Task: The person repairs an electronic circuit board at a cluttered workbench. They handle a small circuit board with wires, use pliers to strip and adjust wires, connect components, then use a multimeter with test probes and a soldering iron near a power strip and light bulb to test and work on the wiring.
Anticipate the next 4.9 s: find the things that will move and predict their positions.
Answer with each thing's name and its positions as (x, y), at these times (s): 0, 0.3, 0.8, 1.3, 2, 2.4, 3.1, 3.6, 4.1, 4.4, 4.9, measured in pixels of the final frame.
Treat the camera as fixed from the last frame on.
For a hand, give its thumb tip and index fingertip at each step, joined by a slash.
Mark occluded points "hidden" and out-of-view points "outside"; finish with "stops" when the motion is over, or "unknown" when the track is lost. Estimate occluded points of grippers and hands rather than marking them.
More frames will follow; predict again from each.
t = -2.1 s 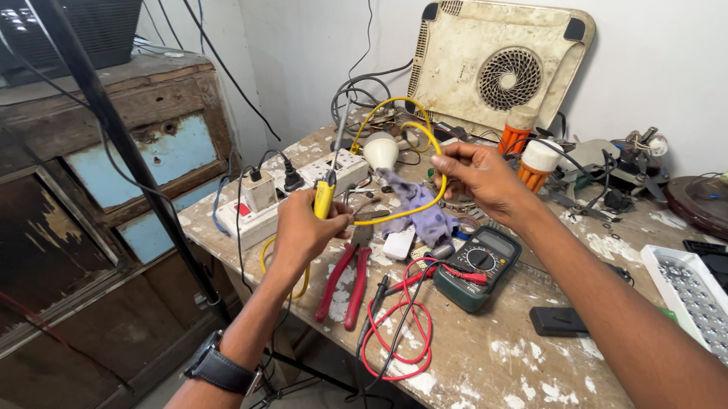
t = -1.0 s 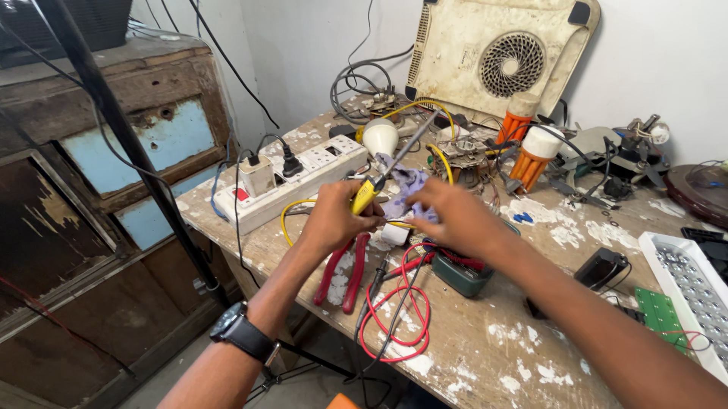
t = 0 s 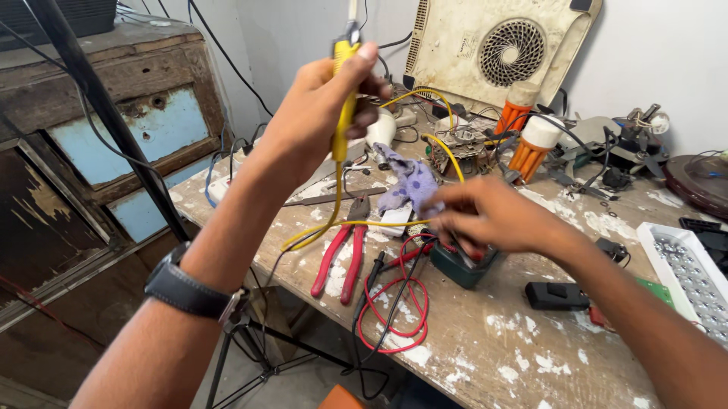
yellow soldering iron with cord: (345, 80) (394, 108) (378, 128) (400, 117) (535, 41) (487, 89) (439, 116) (571, 51) (485, 145) (467, 130) (605, 24)
thin black cable: (345, 182) (311, 223) (321, 245) (308, 244) (228, 259) (240, 275) (225, 255) (229, 238) stops
left hand: (367, 54)/(378, 99) (421, 97)/(413, 146) (401, 118)/(389, 149) (352, 118)/(350, 124) (221, 222)/(254, 187) (216, 291)/(235, 263) (266, 296)/(256, 297) (395, 199)/(400, 191) (407, 207)/(400, 196) (411, 199)/(398, 175) (416, 164)/(414, 141)
right hand: (436, 222)/(427, 218) (398, 155)/(400, 159) (403, 149)/(394, 139) (404, 126)/(389, 130) (521, 46)/(520, 44) (476, 92)/(473, 90) (434, 122)/(424, 121) (584, 16)/(561, 24) (453, 179)/(491, 157) (454, 147)/(458, 136) (557, 28)/(575, 33)

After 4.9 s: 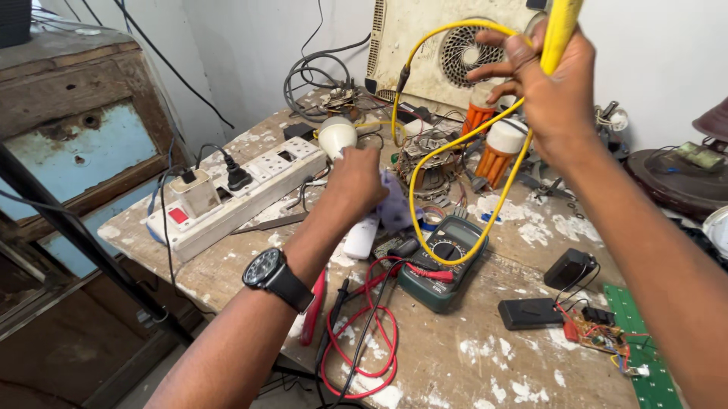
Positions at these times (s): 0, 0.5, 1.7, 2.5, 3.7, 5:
yellow soldering iron with cord: (561, 32) (647, 8) (506, 75) outside outside outside
purple dotted cloth: (395, 204) (395, 204) (395, 204) (395, 204) (472, 112) (463, 135)
white remote control: (362, 237) (362, 237) (362, 237) (362, 237) hidden (466, 165)
left hand: (376, 181)/(372, 156) (416, 65)/(416, 66) (422, 9)/outside (377, 229)/(390, 179) (461, 119)/(467, 106) (447, 187)/(454, 162)
right hand: (510, 37)/(529, 42) (595, 0)/(607, 8) (488, 63)/(454, 65) outside (617, 15)/(616, 5) outside

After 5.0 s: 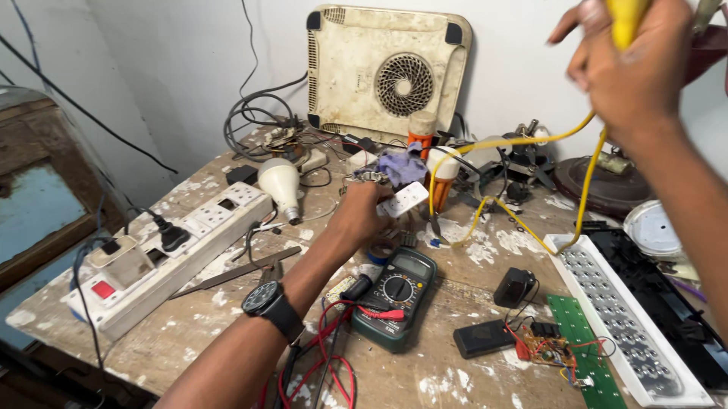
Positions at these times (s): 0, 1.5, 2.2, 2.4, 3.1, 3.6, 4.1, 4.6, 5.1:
yellow soldering iron with cord: (626, 17) hidden hidden hidden hidden (566, 65) (462, 80) (457, 93) (368, 228)
white remote control: (404, 200) (411, 223) stops
green digital multimeter: (395, 297) (399, 292) (433, 275) stops
small white circuit board: (341, 291) hidden hidden (345, 297) (363, 285) (356, 290) stops
red-handled pliers: (271, 284) (271, 284) (271, 284) (271, 284) (271, 284) (271, 284) (271, 284) (271, 284) (254, 329)
black test probe with lead: (270, 392) (270, 392) (270, 392) (270, 392) (299, 373) (283, 381) (279, 375) (285, 375) (285, 375)
left hand: (388, 223)/(392, 197) (376, 349)/(370, 294) (380, 309)/(379, 269) (326, 329)/(328, 299) (354, 320)/(354, 311) (329, 313)/(327, 303) (299, 386)/(278, 389) (280, 355)/(276, 341) (272, 331)/(233, 329)
right hand: (592, 10)/(584, 27) (580, 51)/(574, 78) (565, 67)/(556, 89) (561, 70)/(551, 92) (558, 69)/(564, 93) (529, 53)/(515, 84) (482, 83)/(478, 91) (461, 94)/(455, 96) (396, 199)/(353, 198)

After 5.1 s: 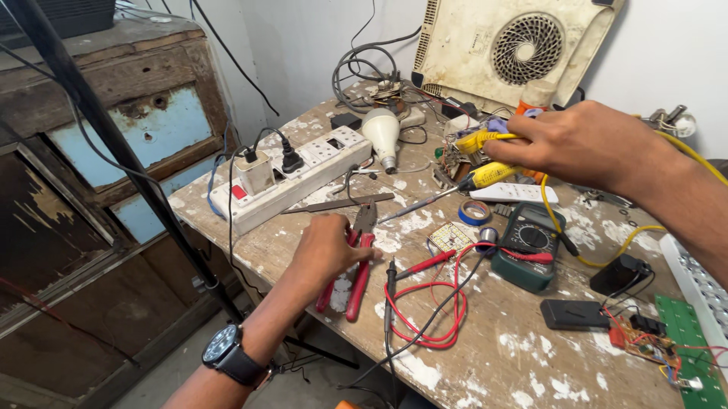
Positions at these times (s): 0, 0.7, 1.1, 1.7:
yellow soldering iron with cord: (495, 174) (513, 158) (516, 161) (513, 168)
red-handled pliers: (355, 252) (355, 259) (367, 246) (389, 241)
left hand: (375, 255)/(341, 246) (372, 249)/(345, 241) (381, 228)/(358, 224) (391, 216)/(366, 200)
right hand: (532, 149)/(486, 142) (545, 152)/(503, 126) (551, 154)/(508, 130) (530, 164)/(507, 143)

